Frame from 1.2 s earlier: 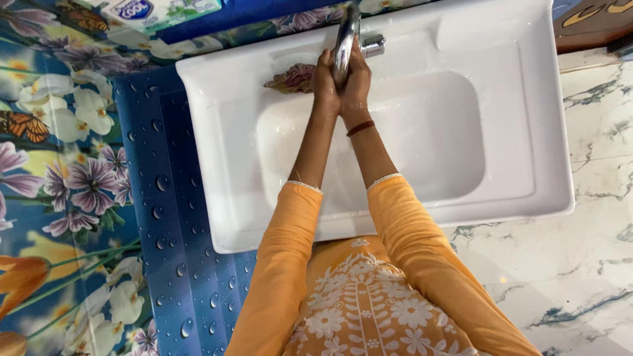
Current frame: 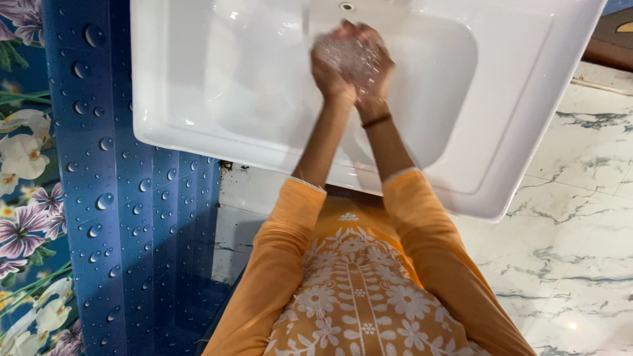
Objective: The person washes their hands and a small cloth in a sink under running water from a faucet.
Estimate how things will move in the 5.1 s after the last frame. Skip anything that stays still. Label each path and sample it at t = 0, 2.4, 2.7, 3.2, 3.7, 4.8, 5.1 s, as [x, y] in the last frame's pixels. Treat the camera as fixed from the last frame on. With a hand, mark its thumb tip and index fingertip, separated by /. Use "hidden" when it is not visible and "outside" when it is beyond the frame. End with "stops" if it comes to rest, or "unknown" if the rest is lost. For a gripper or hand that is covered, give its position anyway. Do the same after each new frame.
left hand: [322, 44]/[335, 35] [310, 80]/[314, 79] [310, 81]/[318, 79] outside/[383, 11] outside/[413, 19] outside [332, 71]/[347, 65]
right hand: [374, 42]/[361, 33] outside [354, 64]/[350, 50] [378, 48]/[370, 38] [403, 21]/[398, 24] [392, 13]/outside [363, 60]/[354, 49]

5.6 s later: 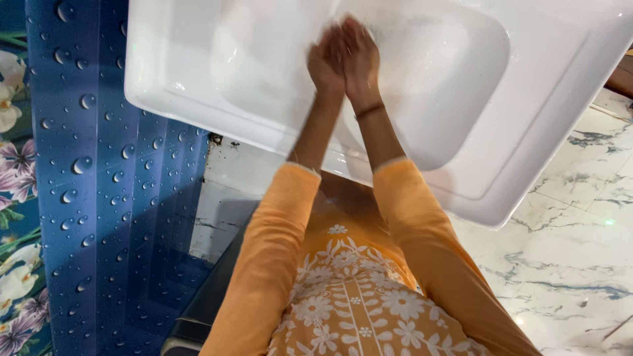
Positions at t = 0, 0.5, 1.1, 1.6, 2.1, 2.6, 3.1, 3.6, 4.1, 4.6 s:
left hand: [314, 46]/[331, 29] outside outside [334, 20]/[335, 22] outside outside outside outside outside outside
right hand: [360, 29]/[349, 20] outside outside outside outside outside [395, 17]/[372, 7] outside outside outside

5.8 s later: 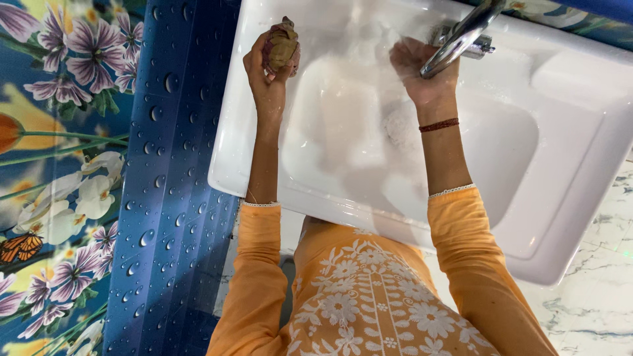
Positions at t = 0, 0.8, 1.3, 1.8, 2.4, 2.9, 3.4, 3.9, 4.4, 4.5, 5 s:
small pink and olive cloth: [281, 49] [397, 24] [378, 32] stops
left hand: [293, 63]/[269, 33] [386, 34]/[403, 2] [386, 65]/[395, 56] [373, 72]/[397, 69] [464, 18]/[477, 41] [484, 18]/[489, 43] [491, 28]/[504, 48] [498, 43]/[508, 55] [415, 44]/[431, 46] [408, 59]/[423, 57] [378, 84]/[396, 79]
right hand: [451, 45]/[424, 46] [424, 100]/[416, 95] [405, 105]/[399, 101] [417, 95]/[401, 84] [473, 63]/[480, 57] [488, 61]/[497, 55] [494, 65]/[507, 53] [493, 65]/[504, 51] [466, 62]/[463, 47] [456, 68]/[451, 58] [423, 88]/[409, 80]

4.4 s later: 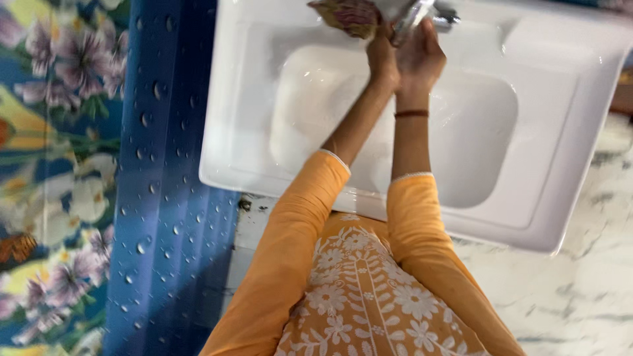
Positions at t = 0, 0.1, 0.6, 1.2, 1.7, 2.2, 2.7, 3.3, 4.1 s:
left hand: [381, 20]/[397, 20] [377, 35]/[391, 31] [351, 62]/[368, 56] [242, 173]/[241, 163] [332, 78]/[346, 68] [340, 73]/[358, 61] [275, 122]/[282, 115] [278, 84]/[291, 73] [362, 94]/[369, 92]
right hand: [429, 26]/[423, 12] [421, 35]/[415, 25] [393, 59]/[378, 53] [264, 156]/[257, 153] [374, 73]/[369, 69] [384, 66]/[373, 61] [312, 118]/[302, 115] [315, 82]/[313, 74] [388, 100]/[383, 98]

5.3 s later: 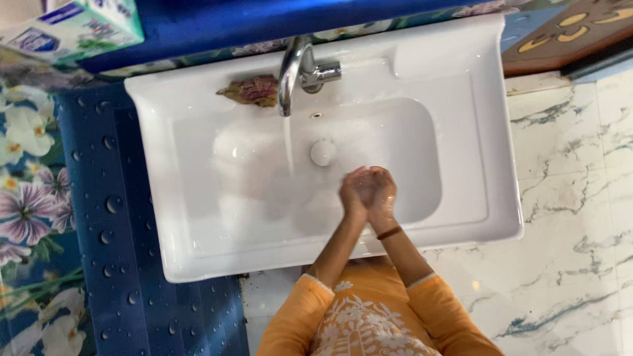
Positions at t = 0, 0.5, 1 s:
left hand: [350, 173]/[355, 171] [246, 162]/[257, 150] [243, 147]/[250, 135]
right hand: [371, 171]/[368, 169] [272, 145]/[264, 146] [259, 144]/[255, 137]

